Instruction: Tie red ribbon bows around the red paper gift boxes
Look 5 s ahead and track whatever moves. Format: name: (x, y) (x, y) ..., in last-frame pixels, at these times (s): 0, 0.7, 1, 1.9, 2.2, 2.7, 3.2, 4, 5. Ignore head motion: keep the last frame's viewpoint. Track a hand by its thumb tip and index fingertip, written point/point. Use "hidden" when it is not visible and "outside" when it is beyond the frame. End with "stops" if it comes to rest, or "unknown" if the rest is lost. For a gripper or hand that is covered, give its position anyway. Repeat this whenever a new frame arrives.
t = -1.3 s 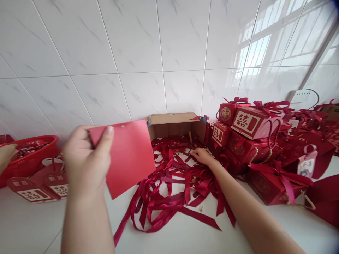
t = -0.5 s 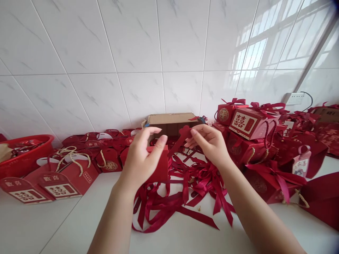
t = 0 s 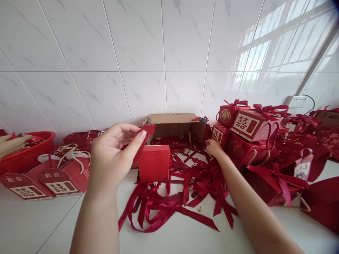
red leather handle strap: (142, 141) (138, 145) (138, 145) (140, 144) (168, 156) (183, 153) (155, 143) (171, 148) hidden
small gold fastener: hidden hidden hidden hidden hidden hidden hidden (198, 136) (193, 152)
left hand: (145, 134)/(141, 132) (142, 134)/(137, 132) (142, 133)/(137, 131) (143, 134)/(139, 132) (170, 144)/(167, 139) (181, 148)/(175, 165) (150, 139)/(138, 157) (168, 143)/(179, 136) (187, 158)/(191, 155)
right hand: (202, 141)/(203, 140) (198, 156)/(199, 154) (197, 152)/(198, 149) (200, 150)/(201, 148) (204, 139)/(201, 137) (198, 139)/(195, 141) (205, 155)/(209, 153) (202, 136)/(201, 134) (198, 155)/(190, 153)

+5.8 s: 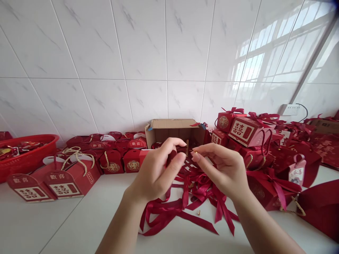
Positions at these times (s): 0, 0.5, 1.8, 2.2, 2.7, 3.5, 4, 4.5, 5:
plain red gift box: (144, 157) (144, 157) (144, 157) (156, 169) (186, 161) (202, 168) (208, 157) (200, 180) (213, 164)
red leather handle strap: (173, 157) (179, 153) (179, 154) (199, 171) (177, 160) (193, 158) (192, 146) (175, 180) (186, 184)
small gold fastener: (193, 153) (190, 154) (195, 153) (203, 160) (202, 155) (200, 148) hidden hidden hidden
left hand: (182, 155)/(187, 149) (182, 155)/(183, 146) (159, 149)/(163, 138) (150, 161)/(147, 156) (178, 146)/(166, 128) (191, 151)/(189, 153) (181, 155)/(175, 157) (180, 154)/(174, 150) (193, 164)/(205, 168)
right hand: (196, 158)/(194, 154) (191, 161)/(190, 161) (196, 159)/(197, 159) (206, 169)/(208, 162) (190, 159)/(190, 156) (200, 152)/(209, 140) (210, 138)/(220, 144) (195, 194)/(206, 193) (203, 180)/(216, 183)

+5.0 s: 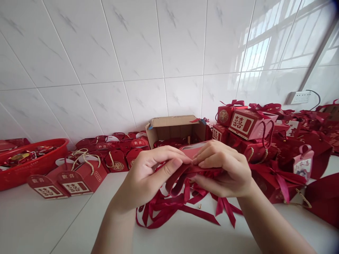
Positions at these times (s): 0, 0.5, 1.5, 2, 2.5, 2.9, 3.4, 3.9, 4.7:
plain red gift box: (195, 159) (192, 155) (192, 153) (192, 152) (186, 159) (188, 162) (188, 170) (184, 190) (221, 189)
red leather handle strap: (175, 180) (178, 160) (179, 161) (179, 163) (175, 157) (179, 152) (177, 148) (176, 154) (227, 148)
left hand: (182, 160)/(194, 163) (185, 159)/(195, 148) (191, 172)/(192, 156) (185, 164)/(187, 149) (176, 156)/(177, 141) (180, 153)/(176, 135) (181, 151)/(175, 136) (176, 150)/(170, 134) (160, 157)/(145, 123)
right hand: (192, 175)/(202, 178) (194, 162)/(204, 163) (193, 157)/(206, 162) (195, 159)/(210, 167) (187, 160)/(204, 162) (190, 155)/(205, 157) (190, 154)/(209, 159) (180, 165)/(185, 153) (224, 156)/(226, 155)

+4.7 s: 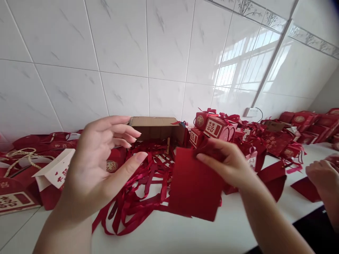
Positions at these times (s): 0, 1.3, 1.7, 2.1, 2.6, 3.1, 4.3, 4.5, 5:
bunch of red ribbons: (140, 189) (140, 189) (140, 189) (140, 189) (159, 184) (174, 167) (177, 165) (179, 164) (180, 161)
gift box with cartoon wedding couple: (55, 178) (55, 178) (55, 178) (63, 185) (55, 205) (95, 200) (160, 210) stops
left hand: (142, 155)/(129, 121) (127, 147)/(115, 121) (67, 155)/(43, 142) (48, 185)/(33, 179) (24, 214)/(17, 204) (65, 202)/(65, 194) (169, 177)/(162, 158) (169, 174)/(163, 157) (155, 165)/(152, 155)

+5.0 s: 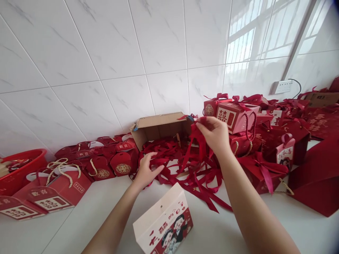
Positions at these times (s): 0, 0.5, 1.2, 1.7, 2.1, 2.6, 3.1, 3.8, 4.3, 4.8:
bunch of red ribbons: (185, 161) (178, 155) (170, 169) (151, 162) (148, 154) (162, 165) (154, 163) (157, 187) stops
tan leather handle strap: (179, 140) (179, 140) (179, 140) (179, 140) (179, 140) (178, 141) (178, 142) (157, 145) (157, 151) (154, 167)
left hand: (163, 165)/(160, 154) (156, 144)/(157, 143) (172, 162)/(166, 150) (146, 135)/(142, 141) (119, 129)/(116, 137) (157, 151)/(160, 147) (139, 158)/(135, 143) (144, 149)/(145, 139) (159, 156)/(163, 146) (158, 152)/(164, 150)
right hand: (194, 125)/(194, 122) (184, 134)/(182, 131) (163, 155)/(160, 154) (156, 174)/(153, 157) (183, 144)/(179, 144) (171, 145)/(167, 139) (180, 149)/(182, 147) (166, 140)/(166, 135) (163, 153)/(163, 141) (166, 157)/(157, 145)

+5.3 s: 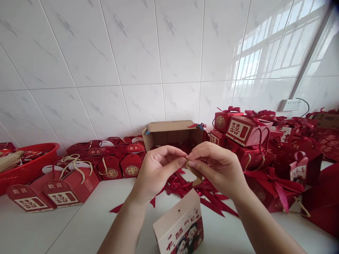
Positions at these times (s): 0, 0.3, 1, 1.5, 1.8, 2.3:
gift box with cartoon wedding couple: (180, 225) (180, 225) (180, 225) (180, 225) (181, 221) (180, 167)
tan leather handle strap: (195, 175) (199, 180) (199, 194) (226, 190) (274, 211) (197, 171)
left hand: (188, 159)/(187, 156) (189, 163)/(186, 164) (192, 173)/(186, 177) (188, 200)/(186, 178) (169, 208)/(181, 182) (169, 149)/(154, 132)
right hand: (191, 162)/(188, 163) (191, 167)/(192, 167) (193, 183)/(197, 180) (223, 171)/(227, 166) (276, 181)/(281, 173) (206, 161)/(214, 159)

